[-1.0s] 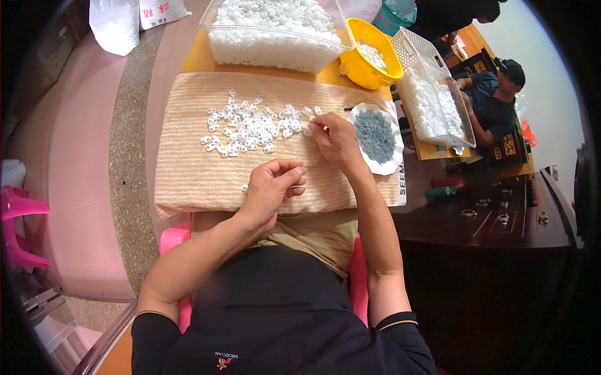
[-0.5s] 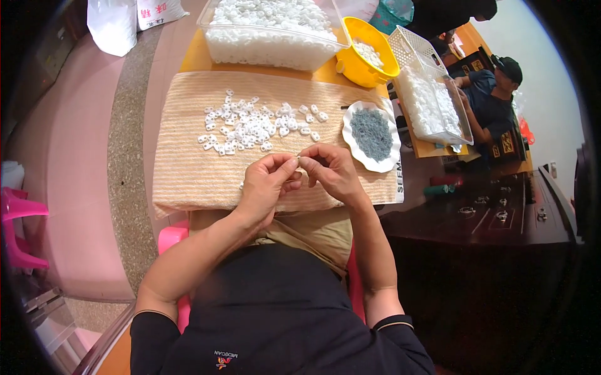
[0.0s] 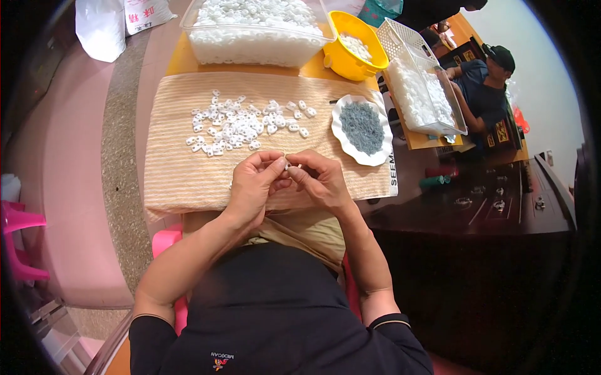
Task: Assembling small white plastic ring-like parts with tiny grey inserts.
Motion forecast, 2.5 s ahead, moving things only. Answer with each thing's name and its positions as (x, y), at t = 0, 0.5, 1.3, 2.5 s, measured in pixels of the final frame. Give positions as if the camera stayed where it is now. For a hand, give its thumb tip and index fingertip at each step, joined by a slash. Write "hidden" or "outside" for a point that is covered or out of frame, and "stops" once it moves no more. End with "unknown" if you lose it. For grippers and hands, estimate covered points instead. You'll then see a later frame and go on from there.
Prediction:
left hand: (280, 160)/(284, 158) (284, 164)/(285, 160) (287, 169)/(289, 166) (287, 170)/(289, 167)
right hand: (292, 169)/(287, 161) (349, 139)/(349, 132) (343, 133)/(345, 133) (340, 142)/(343, 136)

